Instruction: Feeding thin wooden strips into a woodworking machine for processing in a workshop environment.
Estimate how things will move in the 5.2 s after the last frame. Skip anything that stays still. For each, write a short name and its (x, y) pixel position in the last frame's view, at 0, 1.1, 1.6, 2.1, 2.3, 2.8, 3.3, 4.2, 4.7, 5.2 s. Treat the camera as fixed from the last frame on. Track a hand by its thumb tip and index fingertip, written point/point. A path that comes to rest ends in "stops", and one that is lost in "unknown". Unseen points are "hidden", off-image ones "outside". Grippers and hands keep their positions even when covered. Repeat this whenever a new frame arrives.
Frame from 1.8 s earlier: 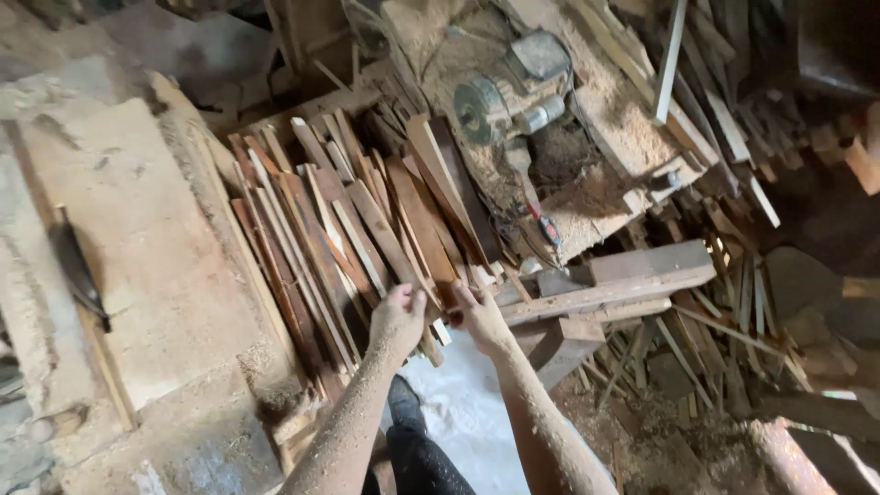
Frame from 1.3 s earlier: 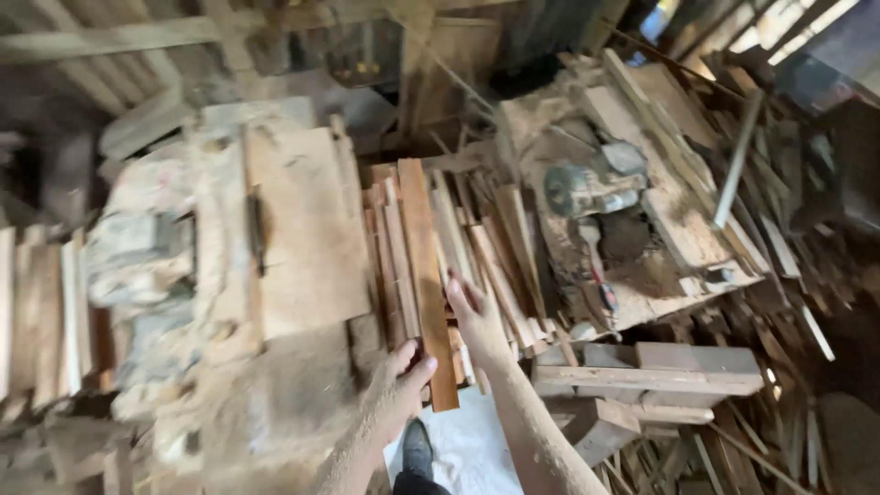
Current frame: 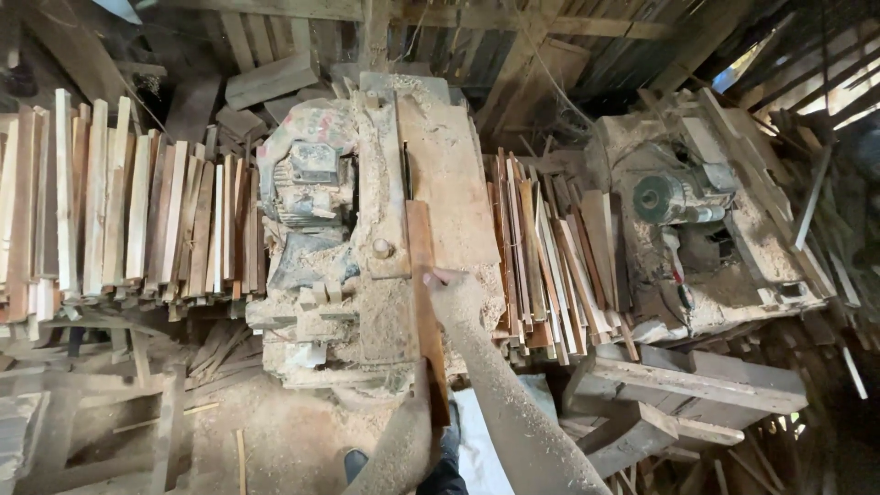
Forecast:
reddish-orange wooden strip: (428, 311) (446, 255) (438, 221) (452, 308) (473, 353) (475, 325) (456, 323) (441, 235) (446, 302) (496, 271)
left hand: (443, 467)/(429, 406) (445, 358)/(448, 313) (437, 311)/(438, 264) (457, 386)/(447, 386) (480, 421)/(477, 457) (478, 397)/(470, 384) (469, 466)/(453, 371) (450, 339)/(439, 285) (462, 402)/(446, 368) (499, 357)/(486, 342)
right hand: (430, 281)/(435, 275) (450, 284)/(462, 306) (441, 247)/(448, 240) (467, 338)/(479, 347) (493, 363)/(475, 331) (472, 281)/(466, 276) (451, 286)/(449, 279) (431, 254)/(442, 248) (449, 325)/(456, 339) (530, 294)/(551, 316)

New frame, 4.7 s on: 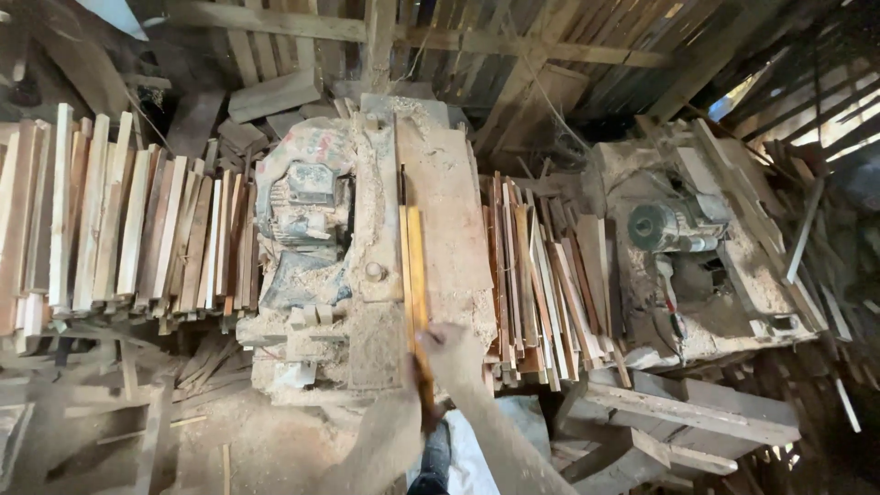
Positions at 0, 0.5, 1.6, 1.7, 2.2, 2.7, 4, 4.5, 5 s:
reddish-orange wooden strip: (417, 309) (465, 282) (416, 341) (417, 336) (414, 302) (411, 257) (461, 231) (417, 334) (415, 299)
orange-brown narrow wooden strip: hidden (490, 292) (470, 258) stops
left hand: (426, 405)/(413, 373) (464, 364)/(453, 350) (441, 466)/(406, 393) (437, 459)/(408, 391) (417, 422)/(414, 350) (407, 344)/(413, 320) (415, 353)/(411, 318) (437, 437)/(406, 377) (428, 425)/(418, 351)
right hand: (419, 331)/(424, 346) (493, 305)/(511, 326) (411, 309)/(407, 297) (413, 306)/(405, 292) (412, 282)/(413, 292) (409, 283)/(411, 280) (453, 253)/(467, 277) (411, 309)/(415, 324) (409, 272)/(416, 288)

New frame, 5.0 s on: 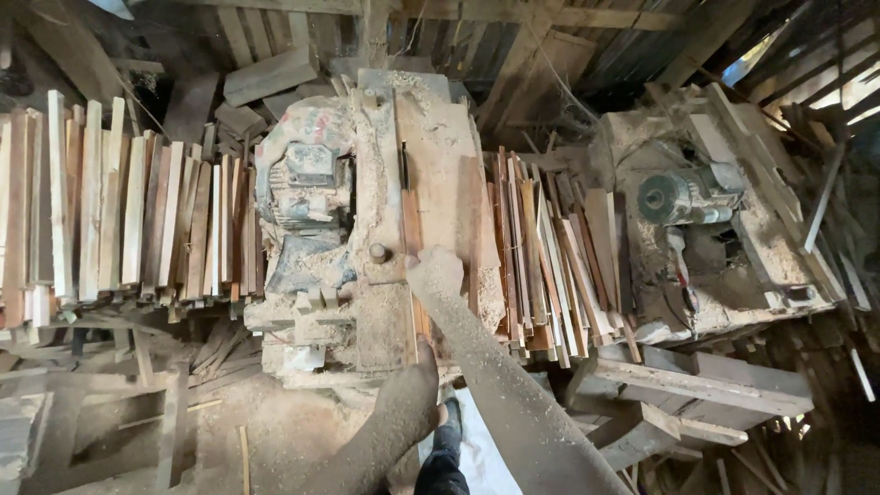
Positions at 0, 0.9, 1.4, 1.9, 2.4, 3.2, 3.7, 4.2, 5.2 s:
reddish-orange wooden strip: (417, 282) (410, 228) (414, 290) (456, 295) (455, 248) (272, 205) (195, 213) (192, 204) hidden
orange-brown narrow wooden strip: (469, 231) (469, 231) (469, 231) (469, 231) (471, 243) (291, 204) (213, 208) (209, 206) hidden
thin pale wooden offcut: hidden hidden hidden (484, 292) (529, 250) hidden hidden hidden hidden
left hand: (435, 407)/(422, 335) (433, 311)/(416, 265) (441, 393)/(420, 358) (468, 374)/(452, 345) (466, 328)/(454, 317) (294, 307)/(284, 283) (215, 285)/(205, 268) (187, 276)/(198, 284) (556, 295)/(541, 268)
right hand: (410, 255)/(418, 271) (411, 242)/(412, 241) (422, 318)/(439, 338) (482, 308)/(492, 322) (452, 308)/(465, 307) (284, 291)/(290, 288) (210, 272)/(214, 276) (208, 270)/(217, 265) (557, 286)/(563, 281)

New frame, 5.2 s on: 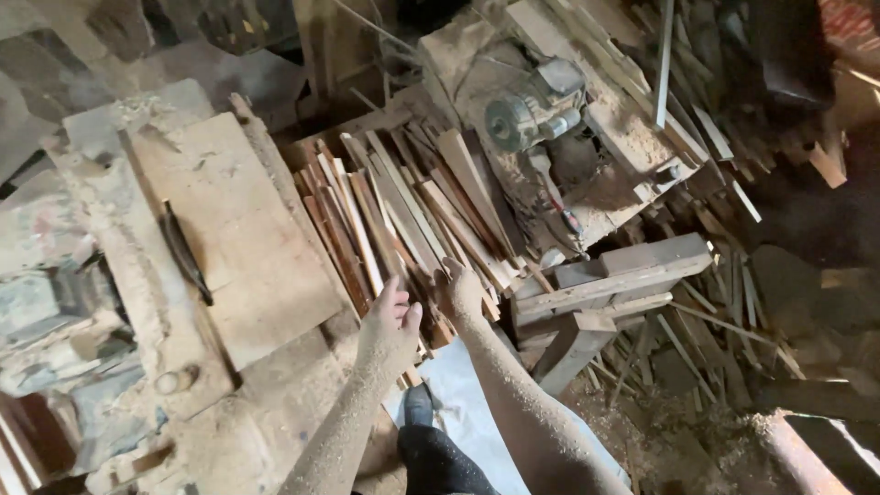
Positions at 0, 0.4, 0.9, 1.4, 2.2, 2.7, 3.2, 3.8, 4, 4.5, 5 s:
thick wide yellow-brown plank: hidden hidden hidden hidden (417, 231) (414, 229) (455, 205) (410, 220) (356, 306) (243, 422) (235, 408)
left hand: (417, 306)/(395, 277) (450, 290)/(429, 271) (448, 282)/(427, 267) (448, 283)/(427, 269) (440, 284)/(422, 272) (436, 282)/(420, 271) (449, 264)/(430, 259) (438, 295)/(426, 269) (393, 347)/(374, 345) (283, 478)/(277, 457) outside/(272, 435)
right hand: (434, 271)/(440, 259) (447, 262)/(454, 266) (462, 269)/(471, 265) (453, 282)/(464, 287) (444, 282)/(452, 281) (429, 288)/(436, 289) (471, 248)/(479, 252) (403, 237)/(412, 219) (335, 317)/(362, 313) (228, 436)/(280, 417) (219, 411)/(261, 417)

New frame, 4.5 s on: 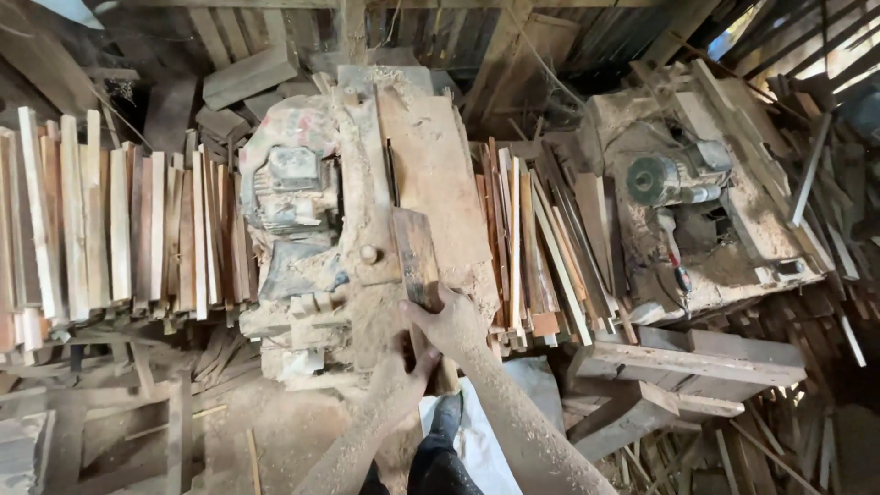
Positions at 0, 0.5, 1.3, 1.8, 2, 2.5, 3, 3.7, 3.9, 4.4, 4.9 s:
thick wide yellow-brown plank: (424, 296) (419, 284) (417, 254) (413, 238) (413, 233) (413, 219) (411, 208) (412, 202) (409, 197) (407, 189) (404, 181)
left hand: (436, 348)/(421, 341) (429, 387)/(428, 320) (413, 345)/(412, 291) (404, 325)/(409, 262) (405, 320)/(409, 268) (415, 312)/(403, 259) (412, 300)/(402, 248) (405, 288)/(403, 257) (405, 285)/(403, 256) (394, 269)/(399, 247) (398, 258)/(401, 242)
right hand: (405, 303)/(434, 312) (400, 285)/(426, 303) (392, 254)/(411, 264) (393, 239)/(404, 242) (392, 234)/(404, 237) (381, 217)/(403, 229) (380, 205)/(404, 218) (379, 225)/(411, 228) (377, 221)/(412, 225) (379, 210)/(409, 214) (374, 196)/(405, 202)

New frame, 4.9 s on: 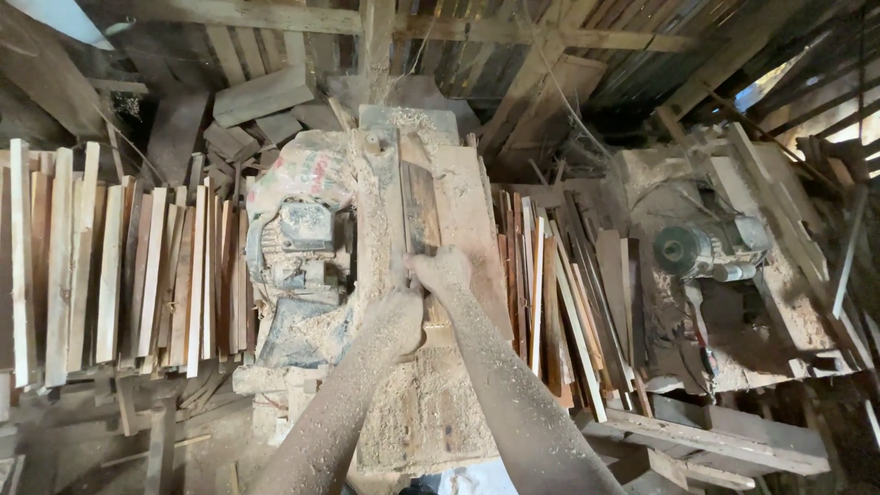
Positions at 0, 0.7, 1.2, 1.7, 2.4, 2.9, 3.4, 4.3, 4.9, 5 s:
thick wide yellow-brown plank: (425, 243) (426, 256) (443, 396) (495, 390) (444, 393) (437, 357) (436, 343) (435, 315) (433, 297) (432, 295)
left hand: (411, 323)/(414, 302) (431, 348)/(426, 317) (447, 468)/(445, 486) (443, 453)/(424, 462) outside/(415, 428) (407, 446)/(414, 433) (414, 434)/(419, 380) (418, 423)/(417, 349) (419, 404)/(416, 331) (424, 402)/(415, 328)
right hand: (393, 265)/(425, 266) (390, 285)/(422, 286) (426, 424)/(433, 425) (467, 448)/(458, 423) (417, 375)/(429, 346) (408, 351)/(420, 326) (406, 336)/(420, 309) (406, 302)/(420, 275) (405, 284)/(443, 264) (404, 281)/(433, 259)

